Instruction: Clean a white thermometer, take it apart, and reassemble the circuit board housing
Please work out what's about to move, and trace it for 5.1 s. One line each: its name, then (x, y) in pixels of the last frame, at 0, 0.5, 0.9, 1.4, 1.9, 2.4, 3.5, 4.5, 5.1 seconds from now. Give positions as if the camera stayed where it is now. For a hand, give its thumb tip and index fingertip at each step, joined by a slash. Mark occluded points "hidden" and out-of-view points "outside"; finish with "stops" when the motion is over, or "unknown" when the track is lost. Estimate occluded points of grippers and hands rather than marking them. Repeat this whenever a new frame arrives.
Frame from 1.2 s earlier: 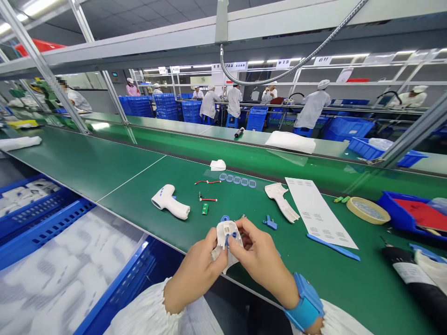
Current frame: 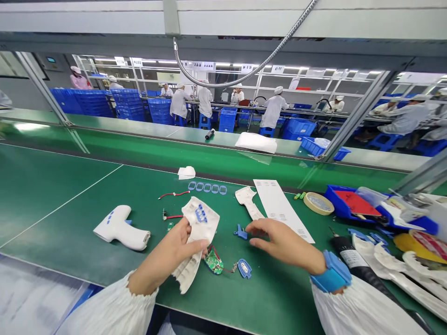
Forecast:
white thermometer housing half: (196, 240) (224, 226) (221, 214) (207, 194) (241, 211) (251, 218) (244, 222) (231, 226) (148, 226)
blue button strip: (200, 214) (222, 203) (214, 193) (200, 175) (225, 209) hidden (220, 232) (218, 230) hidden
blue trigger piece: (240, 233) (240, 232) (239, 231) (244, 224) (247, 227) (248, 228) (242, 233) (230, 229) (144, 232)
left hand: (211, 239)/(207, 223) (232, 223)/(228, 212) (218, 196)/(219, 203) (206, 174)/(201, 181) (232, 210)/(231, 203) (236, 229)/(236, 225) (238, 230)/(234, 232) (233, 234)/(229, 225) (134, 224)/(141, 219)
right hand: (254, 241)/(246, 235) (246, 238)/(243, 225) (245, 235)/(239, 225) (245, 229)/(244, 225) (251, 234)/(249, 219) (253, 236)/(247, 222) (248, 241)/(240, 224) (249, 239)/(230, 222) (222, 242)/(207, 234)

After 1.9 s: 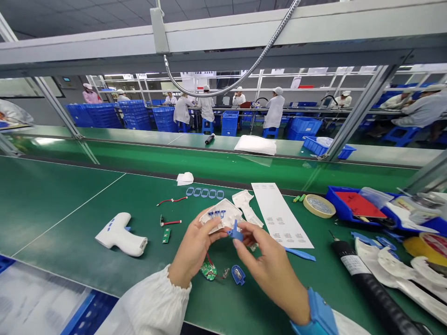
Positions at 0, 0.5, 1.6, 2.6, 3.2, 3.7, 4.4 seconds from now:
white thermometer housing half: (225, 217) (230, 223) (226, 228) (216, 231) (139, 232) (168, 243) (220, 267)
blue button strip: (217, 214) hidden (211, 237) (210, 236) hidden hidden hidden
blue trigger piece: (235, 233) (235, 233) (230, 238) (221, 233) (142, 236) (167, 231) hidden
green circuit board assembly with wires: (209, 270) (209, 270) (209, 270) (209, 270) (209, 270) (208, 255) (278, 295)
left hand: (222, 216)/(223, 208) (224, 235)/(225, 230) (226, 236)/(225, 238) (222, 239)/(221, 230) (128, 231)/(135, 226) (169, 213)/(171, 214) (236, 241)/(239, 232)
right hand: (240, 239)/(238, 225) (242, 242)/(235, 227) (237, 246)/(228, 230) (238, 245)/(221, 228) (214, 247)/(200, 240) (210, 244)/(214, 241) (288, 268)/(291, 271)

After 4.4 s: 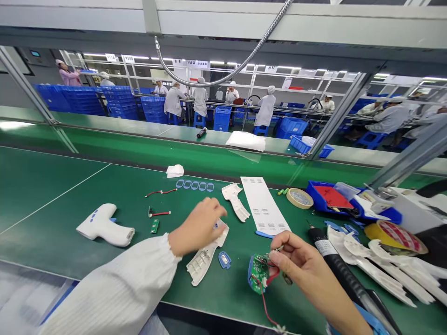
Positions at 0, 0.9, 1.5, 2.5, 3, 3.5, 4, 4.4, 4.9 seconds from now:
white thermometer housing half: (208, 252) (208, 233) stops
green circuit board assembly with wires: (260, 274) (245, 266) (236, 264) hidden hidden (206, 279) (214, 278) (217, 279) (226, 284)
blue oval battery cover: (225, 260) hidden hidden hidden hidden (195, 235) stops
left hand: (224, 229)/(227, 221) (228, 307)/(233, 302) (216, 249)/(219, 232) unknown
right hand: (270, 249)/(273, 253) (254, 241)/(257, 244) (242, 242)/(247, 245) unknown

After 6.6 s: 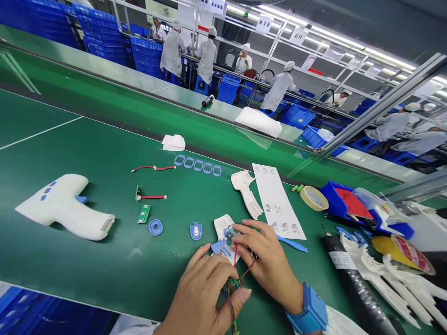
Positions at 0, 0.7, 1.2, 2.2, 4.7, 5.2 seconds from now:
white thermometer housing half: (225, 242) (224, 240) (223, 241) (230, 238) (232, 218) (232, 218)
black electric screwdriver: (353, 282) (353, 282) (353, 282) (353, 282) (362, 179) (397, 179)
left hand: (238, 287)/(236, 283) (236, 287)/(236, 289) (237, 283)/(238, 284) (230, 276)/(239, 267) unknown
right hand: (240, 241)/(234, 240) (241, 240)/(233, 242) (241, 239)/(233, 241) (239, 240)/(233, 228) (369, 163)/(364, 165) (399, 162)/(399, 168)

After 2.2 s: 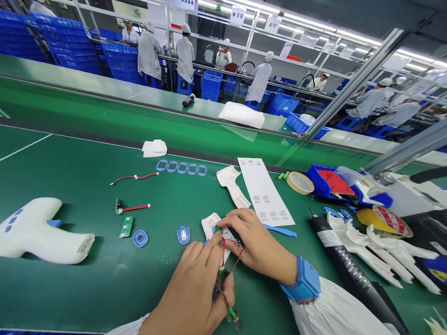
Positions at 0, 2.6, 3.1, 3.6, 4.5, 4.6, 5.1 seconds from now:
white thermometer housing half: (215, 237) (218, 216) (218, 216) (218, 242) stops
black electric screwdriver: (340, 257) (338, 158) (366, 154) outside (374, 229) (375, 229) (366, 210)
right hand: (227, 238)/(219, 226) (342, 142)/(338, 145) (365, 138)/(367, 143) outside (367, 227)/(342, 208) (363, 228)/(340, 209) (325, 211)/(323, 193)

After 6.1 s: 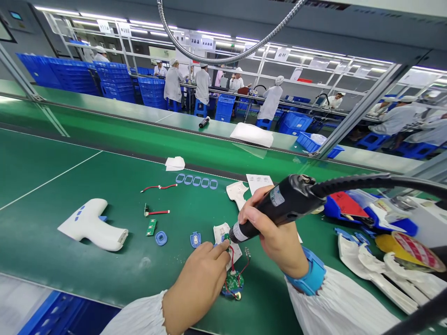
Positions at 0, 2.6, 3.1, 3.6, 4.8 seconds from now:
white thermometer housing half: (227, 244) hidden hidden (230, 248) (230, 258)
black electric screwdriver: (274, 208) (347, 180) (363, 178) (415, 195) (361, 211)
right hand: (245, 208)/(254, 206) (345, 166)/(342, 167) (354, 163)/(354, 166) (417, 176)/(405, 178) (351, 190)/(336, 189)

